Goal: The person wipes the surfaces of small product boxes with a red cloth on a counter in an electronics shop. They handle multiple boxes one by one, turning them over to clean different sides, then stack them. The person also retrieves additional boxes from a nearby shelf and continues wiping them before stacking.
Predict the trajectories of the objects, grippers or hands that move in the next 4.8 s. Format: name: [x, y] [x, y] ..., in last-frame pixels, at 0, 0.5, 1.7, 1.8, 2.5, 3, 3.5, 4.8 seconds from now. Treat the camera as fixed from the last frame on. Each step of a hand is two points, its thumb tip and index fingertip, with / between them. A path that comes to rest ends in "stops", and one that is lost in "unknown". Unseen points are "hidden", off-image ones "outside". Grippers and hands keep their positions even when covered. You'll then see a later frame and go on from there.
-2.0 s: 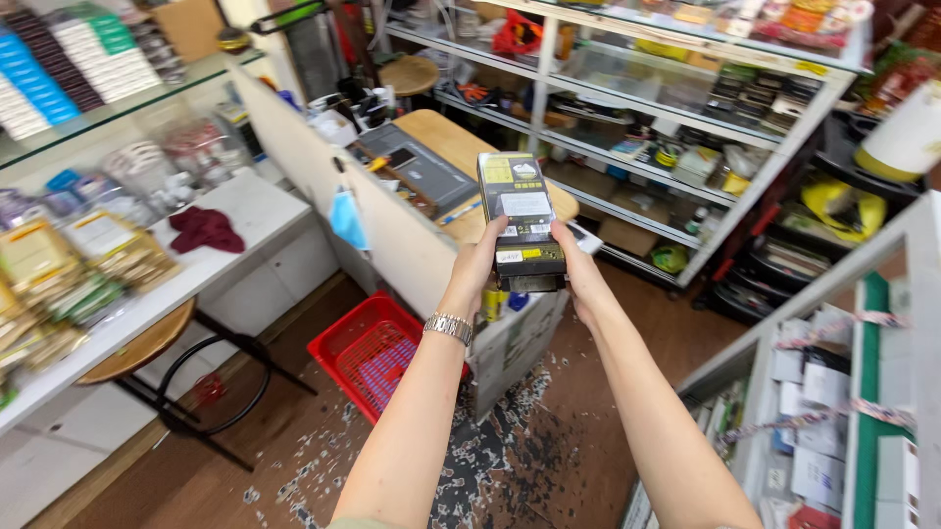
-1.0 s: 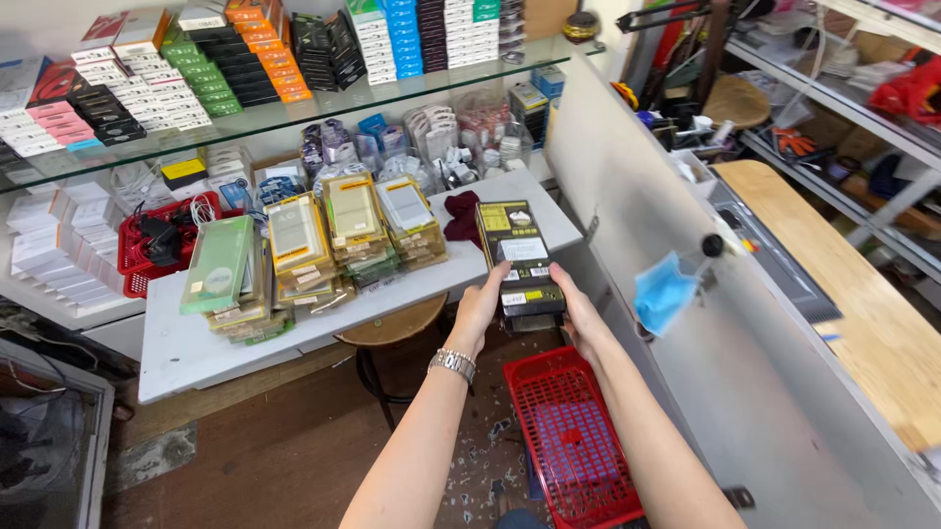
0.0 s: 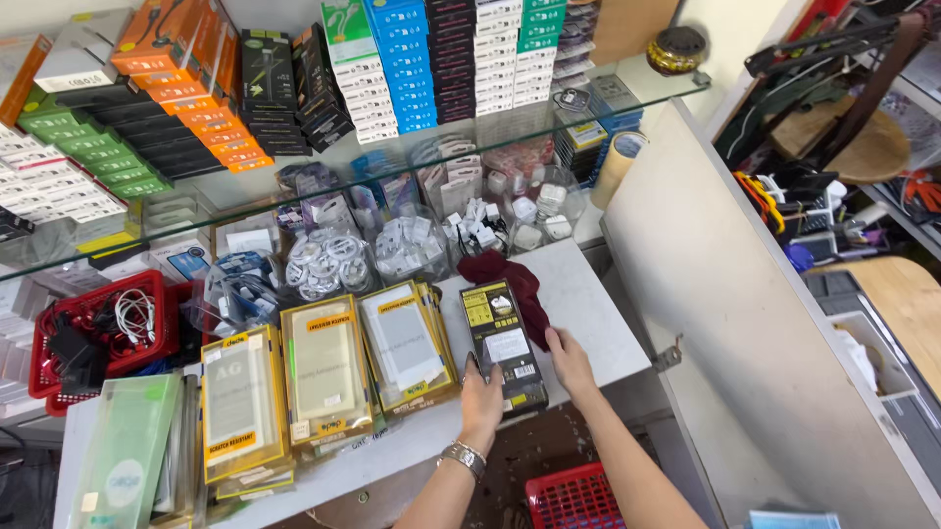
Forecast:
dark red cloth: [519, 289] [523, 294] [541, 316] [516, 332] [578, 287] [587, 334] [605, 315] [614, 368]
black and yellow box with barcode labels: [501, 342] [507, 350] [504, 321] [519, 300] [541, 364] [523, 333] [546, 352] [538, 305]
left hand: [495, 367]/[471, 354] [497, 356]/[465, 339] [493, 313]/[487, 300] [494, 299]/[526, 310] [528, 352]/[529, 328] [501, 324]/[508, 319] [524, 339]/[529, 340] [523, 314]/[571, 337]
right hand: [549, 331]/[548, 329] [535, 336]/[530, 305] [546, 341]/[560, 311] [507, 365]/[531, 332] [565, 302]/[589, 289] [575, 340]/[591, 314] [613, 325]/[580, 315] [694, 353]/[645, 333]

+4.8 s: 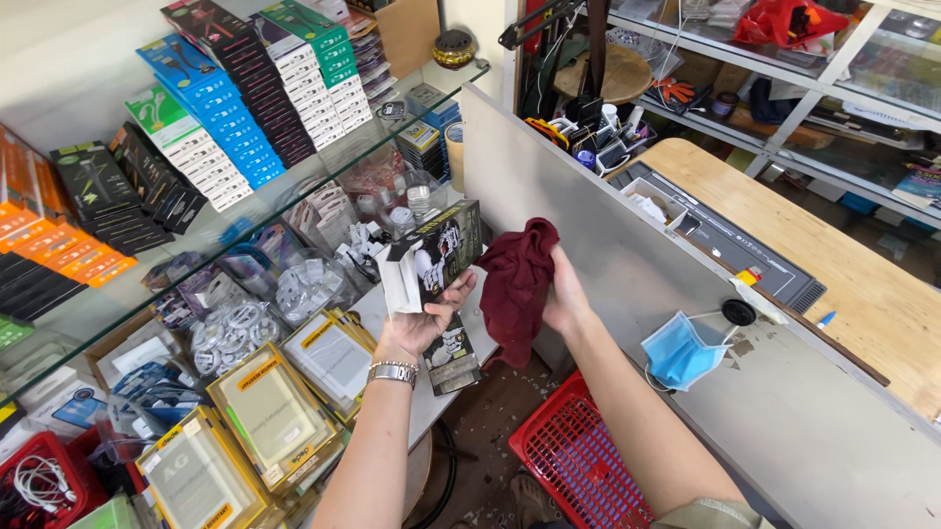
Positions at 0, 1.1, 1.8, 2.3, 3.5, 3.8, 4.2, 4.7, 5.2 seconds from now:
dark red cloth: [515, 287] [527, 305] [512, 297] [462, 268] [418, 262] [487, 252] [396, 278] [520, 296] [535, 325]
black and yellow box with barcode labels: [432, 259] [492, 294] [446, 273] stops
gray box with white gorilla graphic: [451, 354] [442, 326] [429, 312] [429, 293] [446, 309] [447, 303] [440, 272] [460, 270] [486, 288]
left hand: [423, 270]/[468, 272] [443, 317]/[400, 316] [442, 321]/[386, 323] [418, 291]/[420, 293] [426, 286]/[442, 285] [435, 293]/[449, 297] [431, 261]/[403, 277] [444, 260]/[455, 259] [463, 281]/[431, 274]
right hand: [551, 240]/[516, 243] [508, 304]/[514, 288] [494, 276]/[494, 266] [449, 276]/[462, 258] [431, 288]/[420, 259] [491, 214]/[476, 220] [464, 262]/[440, 264] [534, 253]/[511, 260] [501, 290]/[497, 284]

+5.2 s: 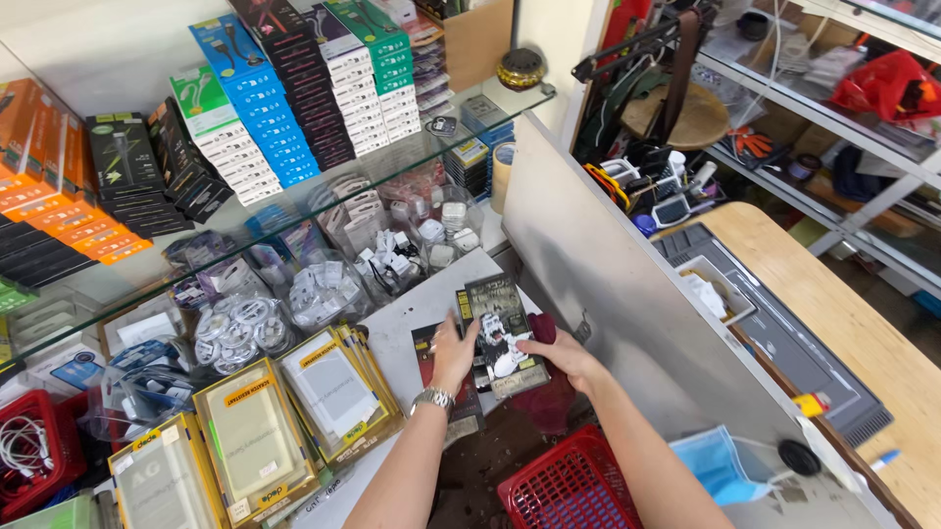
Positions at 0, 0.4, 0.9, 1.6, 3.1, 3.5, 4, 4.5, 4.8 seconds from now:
dark red cloth: [550, 389] [537, 351] [528, 358] [446, 298] [572, 351] [560, 376] [540, 358] [508, 308] [435, 298]
black box with red graphic: [447, 375] [449, 366] [454, 376] [473, 380] [479, 310] [498, 342] [495, 354] stops
black and yellow box with handwritten label: hidden hidden hidden [461, 406] [461, 406] [461, 406] [451, 382] [447, 329] [459, 338]
left hand: [480, 319]/[448, 304] [482, 376]/[416, 337] [448, 351]/[446, 351] [465, 342]/[467, 341] [471, 297]/[466, 302] [487, 331]/[464, 313] [449, 372]/[410, 380] [441, 319]/[438, 317] [425, 296]/[437, 301]
right hand: [519, 344]/[516, 333] [521, 332]/[550, 318] [523, 312]/[516, 310] [463, 321]/[467, 296] [602, 304]/[575, 320] [577, 315]/[560, 333] [514, 326]/[515, 332] [502, 299]/[503, 312] [458, 313]/[461, 286]

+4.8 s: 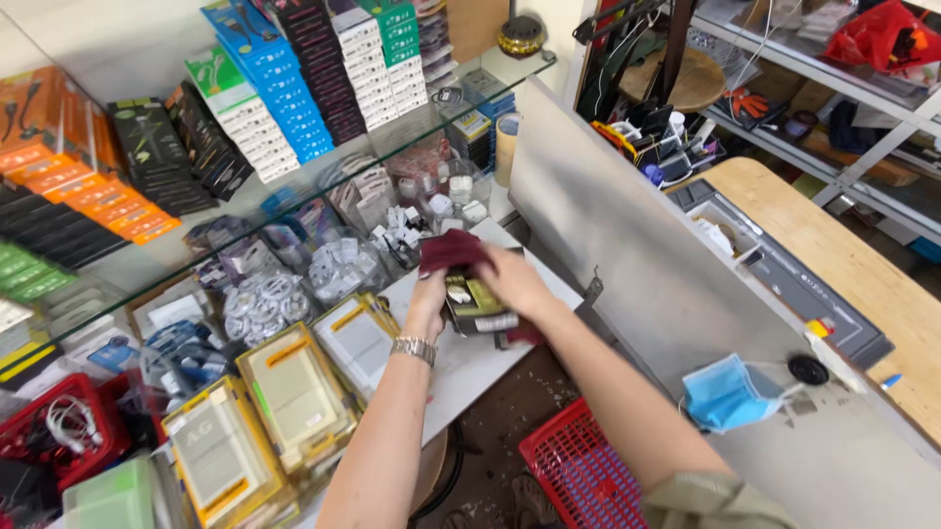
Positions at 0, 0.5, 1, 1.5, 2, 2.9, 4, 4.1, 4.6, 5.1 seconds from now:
dark red cloth: [454, 253] [523, 263] [488, 261] [477, 231] [534, 294] [546, 317] [511, 290] [511, 284] [507, 307] [521, 325]
black box with red graphic: [515, 332] [515, 332] [515, 332] [515, 332] [515, 332] hidden hidden hidden [423, 321] [434, 310]
black and yellow box with handwritten label: [476, 294] [442, 271] [462, 286] [479, 309] [453, 279] [502, 302] [438, 315] [437, 316] [448, 301] [482, 276]
left hand: [441, 256]/[453, 261] [424, 263]/[443, 265] [448, 274]/[463, 278] [462, 285]/[466, 269] [437, 264]/[433, 255] [483, 291]/[498, 297] [406, 297]/[395, 291] [412, 303]/[403, 297] [405, 308]/[394, 298] [416, 320]/[404, 309]
right hand: [478, 266]/[478, 241] [548, 209]/[526, 217] [483, 231]/[472, 230] [508, 219]/[473, 232] [562, 217]/[548, 231] [515, 285]/[516, 300] [480, 249]/[483, 263] [486, 240]/[487, 252] [476, 286]/[473, 286] [502, 284]/[502, 279]

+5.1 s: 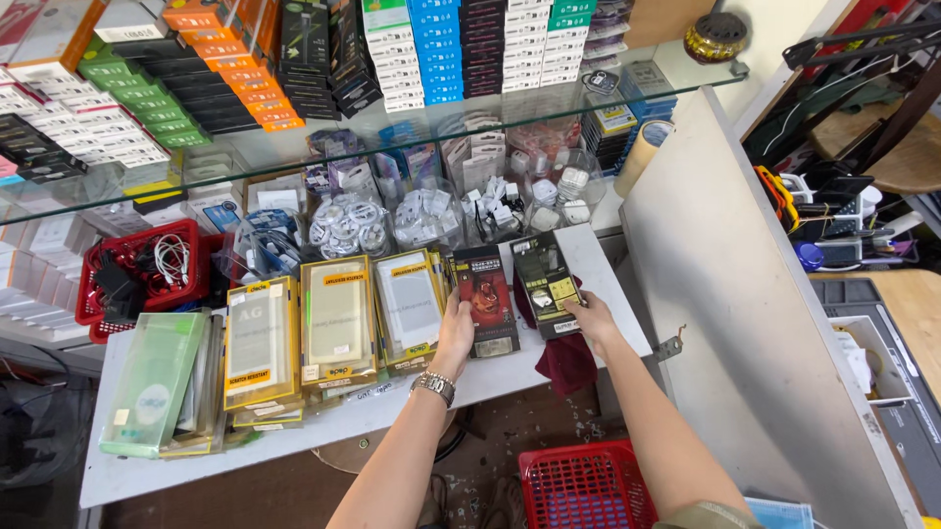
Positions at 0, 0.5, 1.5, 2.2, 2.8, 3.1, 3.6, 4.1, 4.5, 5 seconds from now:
black box with red graphic: [485, 300] [485, 303] [496, 287] [500, 311] [491, 327] [496, 315] [499, 268] [491, 263] [489, 264] [485, 293]
black and yellow box with handwritten label: [547, 284] [517, 311] stops
left hand: [463, 303]/[458, 286] [465, 306]/[461, 292] [463, 295]/[462, 278] [453, 296]/[473, 289] [470, 318]/[472, 313] [472, 302]/[473, 310] [484, 308]/[478, 273] [476, 300]/[473, 267] [474, 299]/[472, 269] [467, 302]/[464, 277]
right hand: [564, 302]/[566, 296] [501, 321]/[511, 310] [519, 296]/[518, 308] [528, 289]/[528, 312] [520, 303]/[511, 334] [531, 293]/[519, 319] [534, 286]/[529, 270] [525, 272]/[518, 259] [521, 267]/[514, 258] [522, 293]/[522, 277]

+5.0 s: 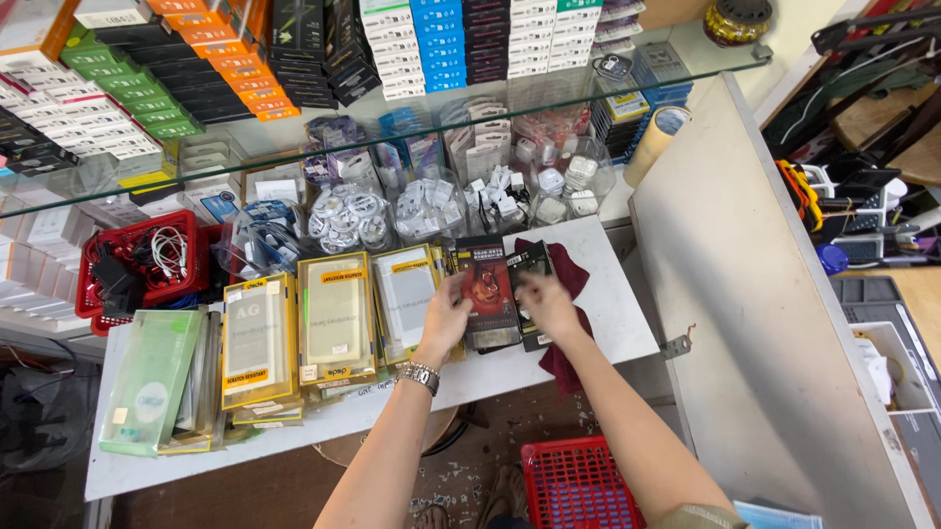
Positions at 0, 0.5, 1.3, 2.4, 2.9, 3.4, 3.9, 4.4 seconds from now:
black box with red graphic: [487, 291] [481, 284] [481, 286] [471, 304] [471, 304] [471, 304] [471, 304] hidden
black and yellow box with handwritten label: [531, 291] [539, 300] [527, 256] [521, 299] stops
small white sticker: hidden hidden hidden [474, 272] [515, 377] outside outside outside
left hand: [468, 300]/[465, 273] [504, 313]/[507, 301] [453, 296]/[460, 284] [458, 280]/[462, 271] [492, 382]/[506, 373] outside outside outside
right hand: [525, 290]/[526, 273] [568, 344]/[584, 310] [550, 275]/[544, 273] [487, 261]/[490, 246] [530, 382]/[534, 362] outside outside outside

